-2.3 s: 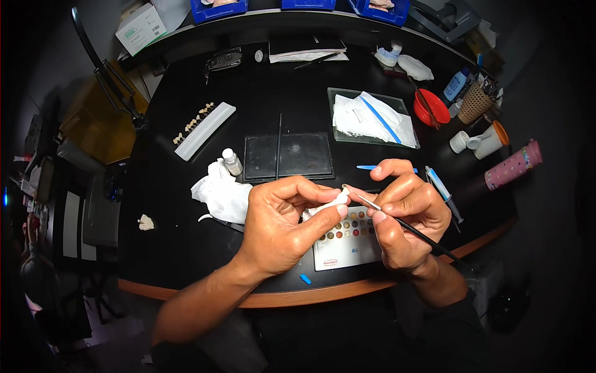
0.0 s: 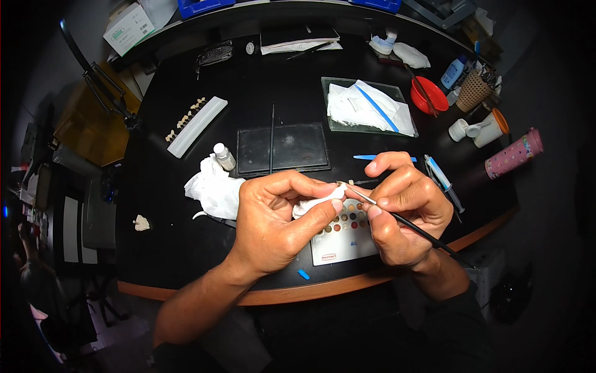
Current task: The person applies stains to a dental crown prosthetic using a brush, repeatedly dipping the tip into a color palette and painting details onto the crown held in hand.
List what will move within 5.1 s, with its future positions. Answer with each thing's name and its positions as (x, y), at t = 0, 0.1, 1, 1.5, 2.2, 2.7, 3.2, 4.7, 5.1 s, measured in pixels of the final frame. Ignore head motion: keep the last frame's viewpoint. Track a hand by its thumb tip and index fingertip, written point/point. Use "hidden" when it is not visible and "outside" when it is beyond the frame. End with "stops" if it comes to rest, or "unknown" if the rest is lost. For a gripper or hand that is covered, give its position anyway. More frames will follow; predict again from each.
dental crown on white tissue-wrapped holder: (319, 200) (319, 201) (320, 200) (320, 201) (323, 199) (326, 197) (331, 195) (322, 203) (322, 202)

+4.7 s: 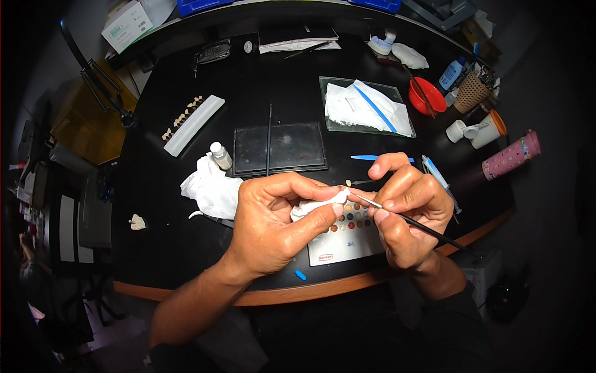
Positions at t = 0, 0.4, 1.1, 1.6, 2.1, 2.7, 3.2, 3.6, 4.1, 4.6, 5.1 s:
dental crown on white tissue-wrapped holder: (319, 203) (319, 202) (319, 190) (328, 190) (327, 189) (326, 189) (326, 188) (318, 194) (319, 197) stops
fine black-handled brush with silver ferrule: (414, 224) (414, 221) (418, 219) (403, 232) (399, 236) (398, 235) (400, 236) (419, 219) (422, 214) stops
left hand: (334, 212)/(334, 198) (332, 208)/(335, 197) (327, 195)/(336, 182) (321, 192)/(337, 186) (323, 191)/(338, 186) (324, 191)/(338, 188) (323, 192)/(338, 187) (331, 198)/(337, 187) (334, 203)/(338, 191) stops
right hand: (377, 209)/(391, 211) (379, 207)/(392, 206) (380, 203)/(388, 192) (369, 210)/(382, 212) (362, 214)/(374, 217) (364, 213)/(375, 219) (366, 212)/(378, 216) (384, 208)/(396, 205) (387, 206)/(401, 207) stops

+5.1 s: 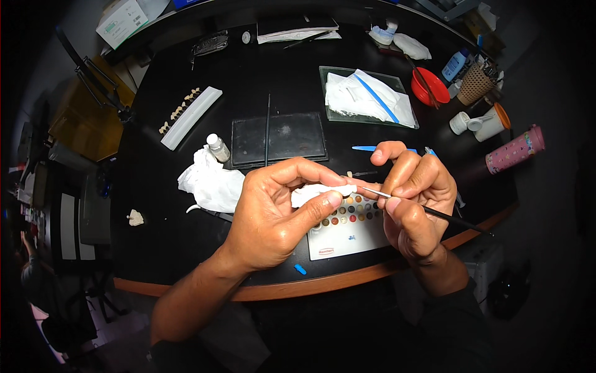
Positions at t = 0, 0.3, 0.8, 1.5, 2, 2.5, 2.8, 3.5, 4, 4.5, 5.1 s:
dental crown on white tissue-wrapped holder: (321, 190) (316, 183) (313, 181) (313, 183) (317, 192) (318, 192) (317, 192) (301, 168) (301, 170) (303, 173) hidden
fine black-handled brush with silver ferrule: (425, 209) (415, 212) (386, 245) (418, 206) (427, 201) (427, 205) (427, 203) (446, 234) (435, 254) stops
left hand: (334, 199)/(340, 184) (331, 189)/(334, 175) (326, 186)/(329, 170) (328, 189)/(332, 174) (335, 200)/(340, 187) (335, 201)/(339, 191) (335, 198)/(340, 190) (313, 174)/(324, 164) (307, 177)/(317, 165) (312, 182)/(318, 167) unknown
right hand: (390, 197)/(404, 198) (383, 202)/(398, 195) (354, 230)/(353, 226) (388, 197)/(394, 186) (398, 199)/(403, 190) (396, 200)/(405, 194) (394, 198)/(405, 192) (427, 223)/(435, 222) (412, 237)/(416, 241) stops

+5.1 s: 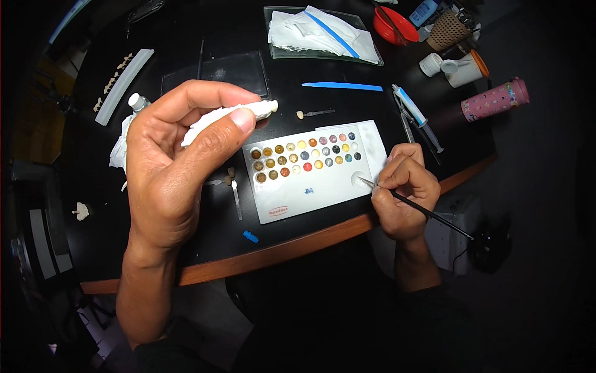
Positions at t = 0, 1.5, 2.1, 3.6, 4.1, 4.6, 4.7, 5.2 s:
dental crown on white tissue-wrapped holder: hidden (231, 113) (238, 113) (258, 129) stops
fine black-handled brush with silver ferrule: (414, 206) (426, 196) (406, 123) (396, 162) (398, 170) (395, 165) stops
right hand: (384, 187)/(388, 192) (396, 182)/(403, 188) (351, 126)/(359, 113) (342, 150)/(359, 149) (342, 156)/(364, 155) (342, 151)/(360, 147) stops

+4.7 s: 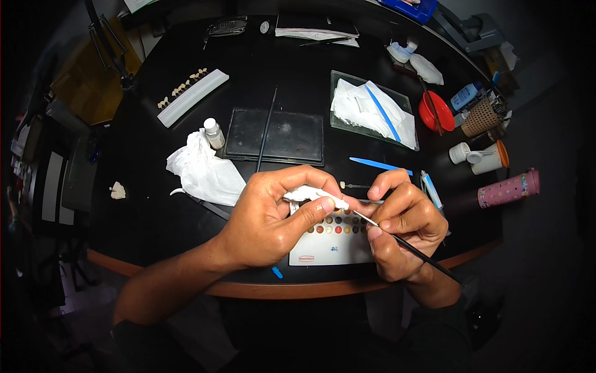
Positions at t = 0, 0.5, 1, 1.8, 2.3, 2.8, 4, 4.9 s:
fine black-handled brush with silver ferrule: (406, 244) (407, 245) (409, 243) (408, 240) (408, 241) (408, 243) (416, 229) (402, 240)
right hand: (369, 225)/(384, 228) (371, 225)/(387, 229) (372, 222)/(388, 227) (370, 221)/(390, 225) (372, 224)/(389, 228) (372, 223)/(387, 227) (383, 215)/(397, 214) (367, 217)/(383, 222)

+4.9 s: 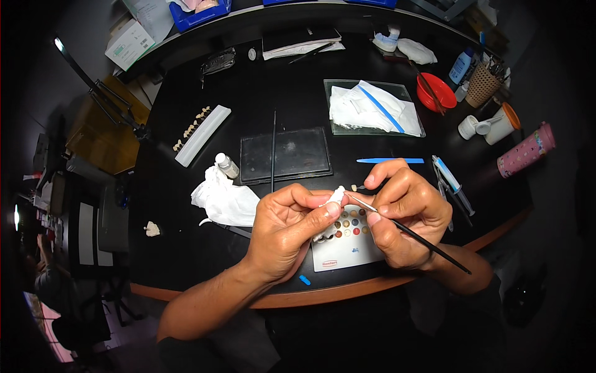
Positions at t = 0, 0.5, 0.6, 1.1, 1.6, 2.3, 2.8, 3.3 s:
fine black-handled brush with silver ferrule: (410, 232) (404, 239) (402, 237) (402, 238) (404, 239) (406, 240) stops
left hand: (330, 210)/(323, 207) (328, 215)/(325, 212) (327, 213)/(325, 212) (330, 210)/(327, 213) (330, 210)/(326, 214) (321, 203)/(331, 192) (319, 201)/(331, 194) unknown
right hand: (372, 215)/(387, 218) (369, 219)/(383, 220) (368, 218)/(381, 221) (367, 219)/(381, 220) (369, 219)/(382, 222) (369, 219)/(383, 222) (364, 222)/(376, 223) (365, 223)/(375, 225)

